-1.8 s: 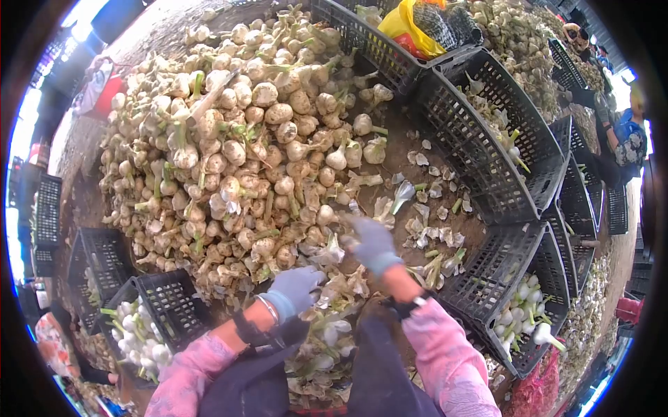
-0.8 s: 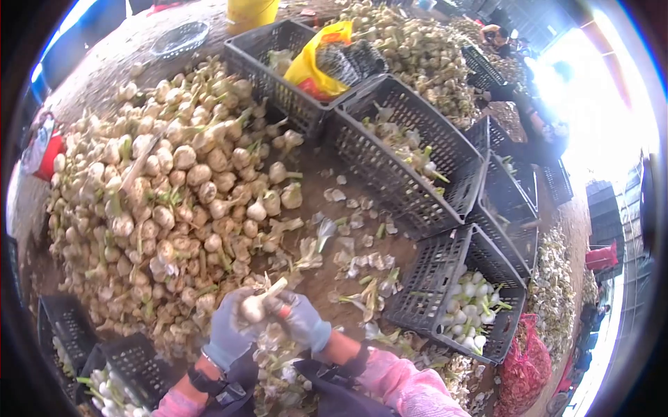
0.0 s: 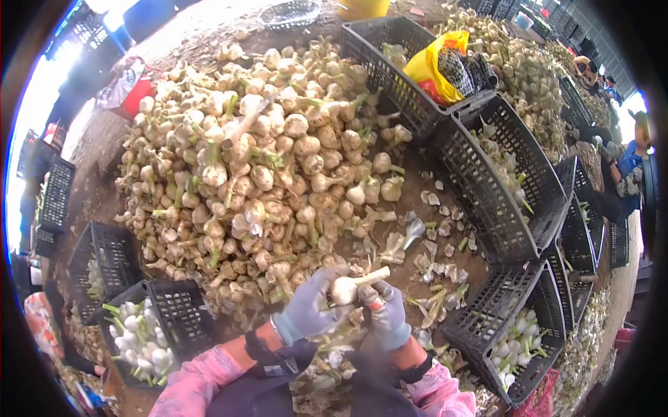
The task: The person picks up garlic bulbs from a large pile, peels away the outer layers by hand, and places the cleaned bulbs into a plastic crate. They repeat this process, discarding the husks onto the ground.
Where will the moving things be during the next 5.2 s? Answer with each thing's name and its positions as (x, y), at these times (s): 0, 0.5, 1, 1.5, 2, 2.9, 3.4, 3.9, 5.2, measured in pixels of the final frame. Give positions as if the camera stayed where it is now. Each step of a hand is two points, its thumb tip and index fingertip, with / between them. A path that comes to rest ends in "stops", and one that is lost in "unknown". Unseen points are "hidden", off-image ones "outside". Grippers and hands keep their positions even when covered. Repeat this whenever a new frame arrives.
garlic bulb with long stalk: (344, 290) (339, 287) (337, 294) (334, 295) (357, 312) (391, 284) hidden hidden hidden
garlic bulb with green stalk: hidden hidden hidden hidden hidden hidden hidden (324, 275) (323, 290)
left hand: (352, 311)/(345, 268) (322, 283)/(349, 280) (341, 304)/(341, 274) (350, 314)/(339, 267) (349, 314)/(353, 296) (325, 344)/(336, 335) (316, 311)/(318, 296) (318, 292)/(307, 270) (332, 299)/(333, 277)
right hand: (361, 289)/(352, 286) (363, 290)/(359, 285) (370, 293)/(359, 288) (376, 283)/(380, 265) (369, 311)/(360, 295) (413, 279)/(409, 276) (327, 271)/(331, 252) (341, 275)/(337, 267) (344, 287)/(341, 282)

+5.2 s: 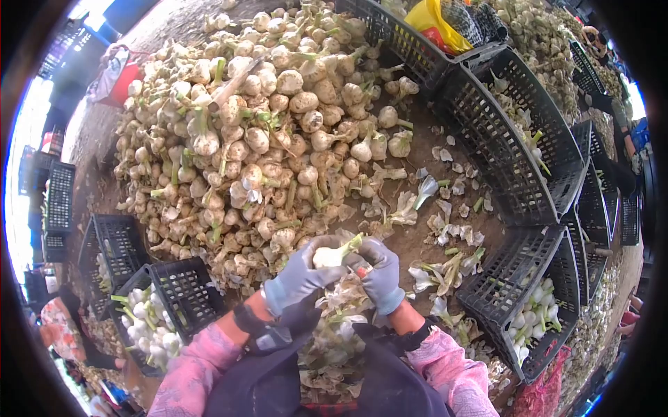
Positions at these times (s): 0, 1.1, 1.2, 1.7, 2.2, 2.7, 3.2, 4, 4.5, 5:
garlic bulb with green stalk: (328, 259) (341, 256) (349, 258) (378, 261) (371, 267) (366, 262) (373, 263) (368, 266) (380, 256) hidden
left hand: (337, 270)/(339, 244) (350, 273)/(331, 218) (354, 286)/(347, 231) (328, 280)/(339, 263) (341, 293)/(355, 277) (352, 279)/(342, 262) (337, 270)/(332, 262) (351, 262)/(346, 264) (360, 269)/(352, 269) (306, 197)/(308, 167)
right hand: (351, 254)/(347, 249) (348, 274)/(347, 250) (361, 269)/(360, 248) (400, 271)/(393, 236) (390, 272)/(383, 243) (372, 301)/(357, 273) (400, 271)/(396, 247) (398, 268)/(391, 257) (411, 261)/(405, 250) (415, 268)/(390, 271)

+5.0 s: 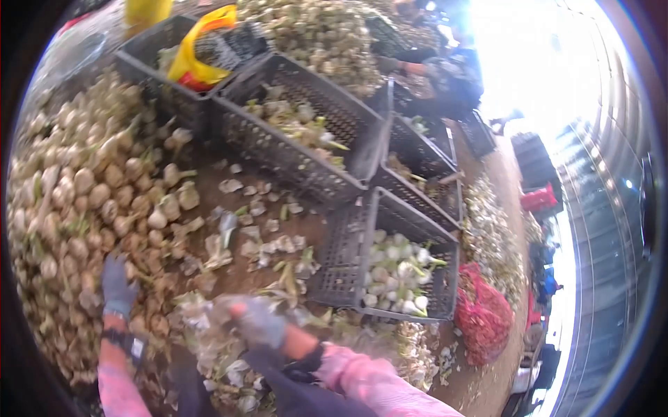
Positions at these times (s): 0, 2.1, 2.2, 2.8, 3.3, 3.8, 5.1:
garlic bulb with green stalk: (127, 270) (137, 336) (137, 332) (153, 343) (198, 300) hidden hidden
garlic bulb with thick green stalk: hidden hidden hidden hidden hidden (153, 326) (163, 349)
left hand: (133, 282)/(122, 255) (162, 344)/(157, 309) (168, 339)/(154, 302) (187, 345)/(181, 326) (196, 360)/(190, 356) (146, 336)/(133, 311) (149, 341)/(177, 332)
right hand: (224, 306)/(211, 316) (210, 287)/(211, 264) (195, 322)/(190, 286) (186, 337)/(174, 322) (231, 277)/(221, 276) (216, 307)/(208, 314) (173, 349)/(166, 329)

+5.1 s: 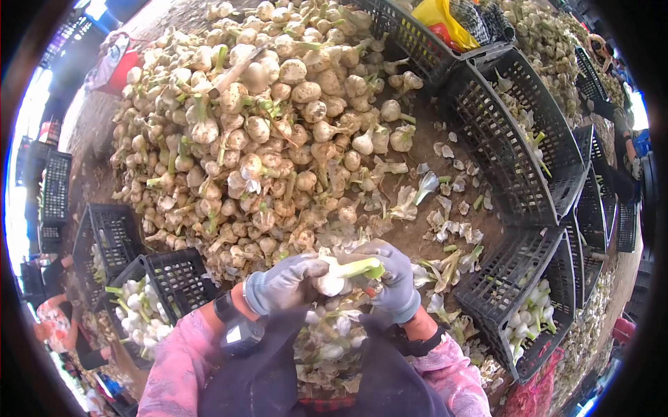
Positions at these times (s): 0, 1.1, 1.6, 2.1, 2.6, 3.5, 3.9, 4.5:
garlic bulb with thick green stalk: (331, 278) (337, 272) (346, 264) (363, 290) (375, 281) (576, 311) hidden hidden
bunch of loose garlic husks: (352, 283) (352, 283) (352, 283) (352, 283) (352, 283) (352, 283) (342, 363) (326, 340)
left hand: (325, 264)/(354, 266) (344, 293)/(353, 249) (360, 282)/(349, 221) (352, 281)/(352, 268) (364, 283)/(362, 260) (326, 294)/(331, 260) (316, 322)/(318, 316) (323, 249)/(324, 237)
right hand: (352, 286)/(349, 260) (375, 261)/(369, 253) (350, 284)/(353, 252) (379, 281)/(364, 264) (397, 280)/(382, 264) (481, 240)/(454, 224) (363, 360)/(356, 354) (345, 252)/(342, 222)

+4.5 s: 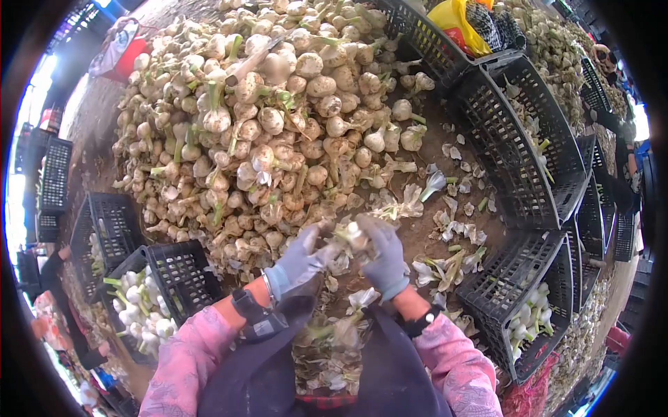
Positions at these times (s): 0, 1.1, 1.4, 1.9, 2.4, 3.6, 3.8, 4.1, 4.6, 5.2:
garlic bulb with thin stalk: (354, 236) (347, 241) (355, 246) (355, 247) (352, 244) (348, 248) (351, 248) (348, 242) (351, 251) (350, 231)
left hand: (337, 244)/(337, 232) (359, 257)/(349, 226) (371, 266)/(358, 221) (365, 264)/(357, 220) (354, 255)/(361, 232) (346, 251)/(356, 232) (346, 250)/(358, 234) (345, 244)/(356, 222) (330, 245)/(359, 236) (361, 251)/(347, 213)
right hand: (358, 247)/(357, 218) (368, 249)/(360, 238) (371, 248)/(361, 235) (370, 248)/(364, 233) (377, 246)/(368, 233) (372, 256)/(365, 242) (376, 258)/(371, 237) (371, 258)/(377, 236) (376, 256)/(380, 241) (368, 255)/(377, 242)

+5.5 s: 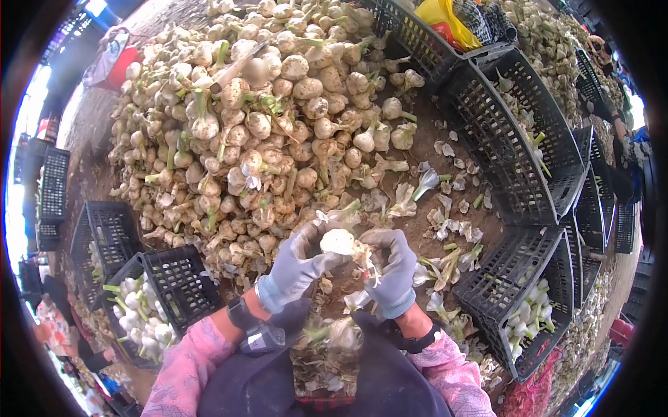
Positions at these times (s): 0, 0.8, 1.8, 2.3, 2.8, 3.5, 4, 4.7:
garlic bulb with thin stalk: (337, 244) (341, 251) (343, 265) (349, 269) (333, 241) hidden hidden hidden
garlic bulb with green stalk: (306, 178) (306, 178) (306, 178) (306, 178) (306, 178) (304, 173) (358, 248) (355, 276)
left hand: (338, 254)/(337, 227) (354, 279)/(341, 225) (350, 290)/(349, 234) (350, 286)/(352, 248) (322, 247)/(336, 230) (311, 191)/(314, 173) (361, 270)/(354, 224) (333, 268)/(358, 266)
right hand: (360, 251)/(369, 240) (358, 266)/(366, 253) (384, 248)/(389, 223) (371, 254)/(377, 242) (388, 254)/(404, 213) (430, 244)/(405, 255) (379, 241)/(369, 234) (369, 275)/(366, 250)

